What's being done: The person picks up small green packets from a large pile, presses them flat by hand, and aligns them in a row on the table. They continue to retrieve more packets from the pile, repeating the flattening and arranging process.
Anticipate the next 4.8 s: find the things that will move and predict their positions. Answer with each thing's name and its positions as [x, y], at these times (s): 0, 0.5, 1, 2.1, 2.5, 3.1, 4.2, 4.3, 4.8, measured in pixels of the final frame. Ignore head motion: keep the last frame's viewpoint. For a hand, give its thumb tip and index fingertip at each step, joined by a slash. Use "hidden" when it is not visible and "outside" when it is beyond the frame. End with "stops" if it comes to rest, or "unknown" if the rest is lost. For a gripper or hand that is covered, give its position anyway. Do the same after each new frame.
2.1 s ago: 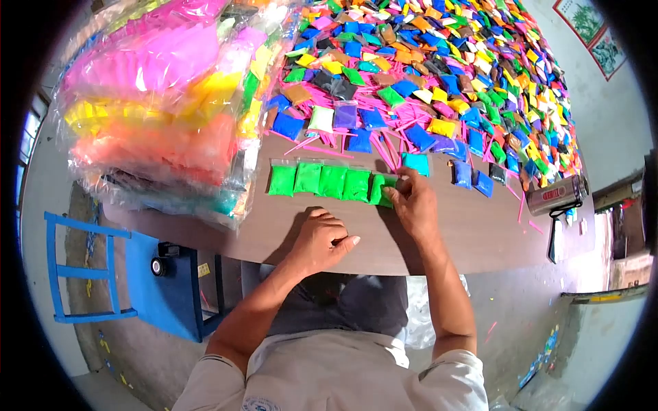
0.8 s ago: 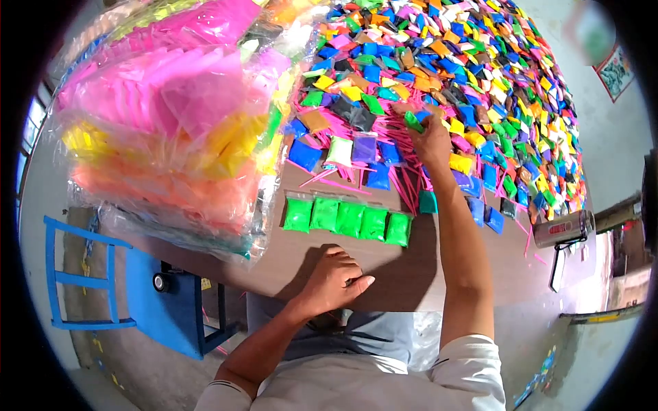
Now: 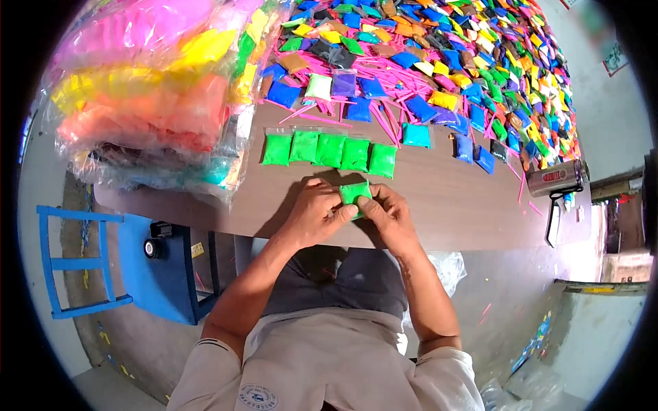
small green packet: [355, 195] [362, 198] [363, 200] [360, 200] [361, 200] [417, 175] [407, 167] stops
left hand: [357, 212]/[355, 201] [356, 218]/[350, 209] [357, 219]/[345, 212] [353, 206]/[325, 210] [355, 211]/[326, 210] [357, 220]/[339, 219] stops
right hand: [360, 201]/[357, 197] [361, 201]/[358, 197] [356, 198]/[354, 191] [384, 206]/[390, 179] [367, 197]/[362, 200] [422, 171]/[423, 164] [412, 155]/[414, 153] [411, 127]/[415, 125] [349, 46]/[363, 46]

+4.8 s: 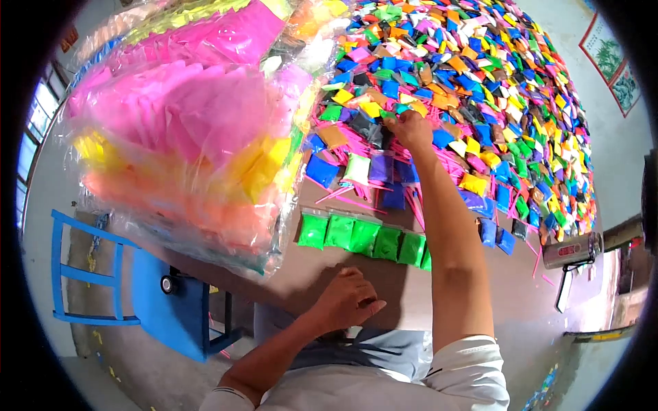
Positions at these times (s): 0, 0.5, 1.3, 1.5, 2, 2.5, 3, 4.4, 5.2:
small green packet: [389, 116] [409, 189] [390, 285] [390, 287] [391, 285] [394, 284] [393, 293] [390, 284] [396, 285]
left hand: [381, 307]/[367, 305] [381, 299]/[366, 298] [384, 303]/[376, 296] [383, 305]/[377, 294] [383, 303]/[374, 296] [380, 294]/[364, 299] [380, 301]/[365, 299] stops
right hand: [388, 121]/[401, 122] [425, 190]/[415, 191] [393, 289]/[387, 283] [397, 286]/[391, 279] [388, 288]/[386, 280] [400, 280]/[393, 277] [401, 283]/[389, 272] [387, 296]/[382, 284] [398, 292]/[393, 283]

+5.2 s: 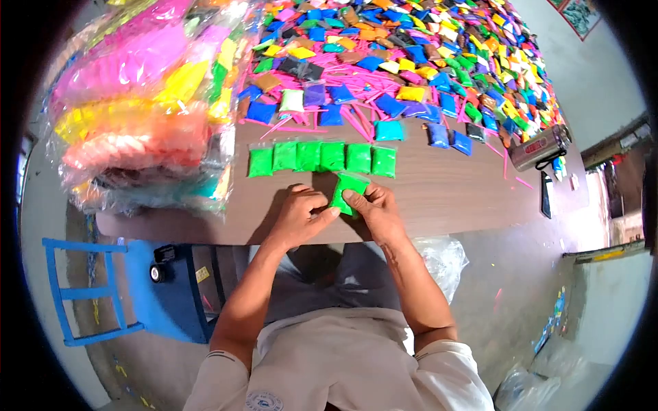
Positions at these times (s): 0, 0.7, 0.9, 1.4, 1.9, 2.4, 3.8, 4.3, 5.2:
small green packet: [349, 193] [407, 166] stops
small green packet: [263, 66] [263, 66] [263, 66] [263, 66] [263, 66] [263, 66] [261, 63] [258, 69] [347, 187]
left hand: [337, 212]/[319, 214] [336, 212]/[322, 216] [338, 212]/[322, 216] [337, 210]/[321, 215] [336, 212]/[323, 215] [334, 214]/[322, 216] [335, 216]/[322, 218] [334, 212]/[333, 210] [336, 203]/[322, 210]
right hand: [347, 193]/[341, 187] [410, 165]/[421, 152] [410, 169]/[418, 160] [391, 169]/[398, 159] [349, 160]/[353, 149] [320, 161]/[321, 148] [266, 64]/[266, 62] [256, 67]/[262, 64] [354, 188]/[353, 181]

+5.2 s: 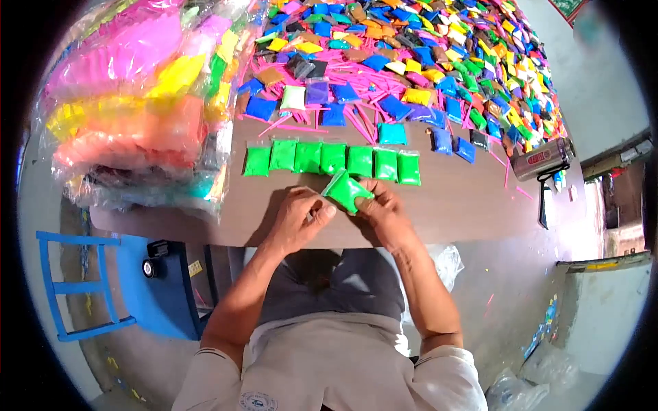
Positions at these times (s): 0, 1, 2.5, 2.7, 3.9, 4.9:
small green packet: [347, 192] [344, 198] [345, 203] [345, 204] [338, 201] [432, 171]
right hand: [355, 194]/[354, 186] [344, 199]/[343, 196] [347, 206]/[337, 204] [356, 205]/[342, 196] [334, 204]/[329, 215] [436, 173]/[445, 170]

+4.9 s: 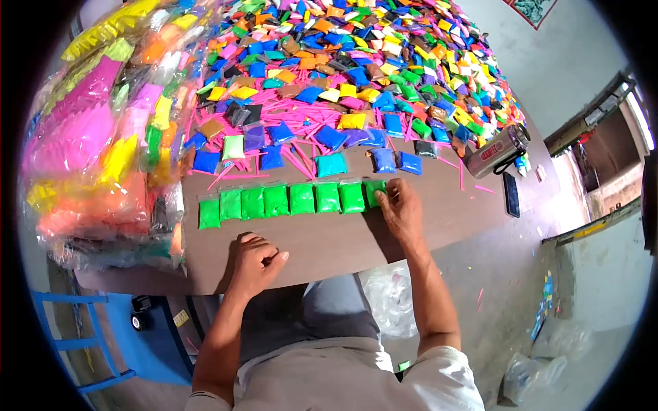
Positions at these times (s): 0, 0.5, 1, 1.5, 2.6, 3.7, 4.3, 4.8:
small green packet: [422, 128] [422, 128] [418, 124] [387, 183] [279, 249] [285, 250] [280, 247] [287, 245]
right hand: [379, 195]/[388, 190] [414, 163]/[414, 161] [420, 130]/[426, 125] [389, 186]/[386, 174] [275, 244]/[273, 244] [286, 251]/[282, 244] [278, 251]/[272, 243] [283, 249]/[280, 246]

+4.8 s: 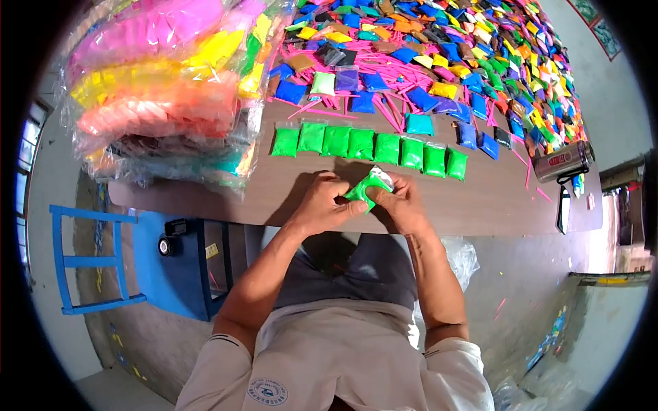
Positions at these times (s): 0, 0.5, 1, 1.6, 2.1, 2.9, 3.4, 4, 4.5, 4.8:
small green packet: [369, 188] [367, 183] [365, 185] [483, 180] [476, 169] stops
right hand: [366, 190]/[362, 187] [366, 187]/[361, 184] [360, 185]/[352, 181] [485, 178]/[479, 179] [477, 164]/[490, 156] [429, 161]/[435, 144] [400, 154]/[407, 139] [361, 146]/[364, 131] [311, 147]/[310, 130] [313, 145]/[312, 130]

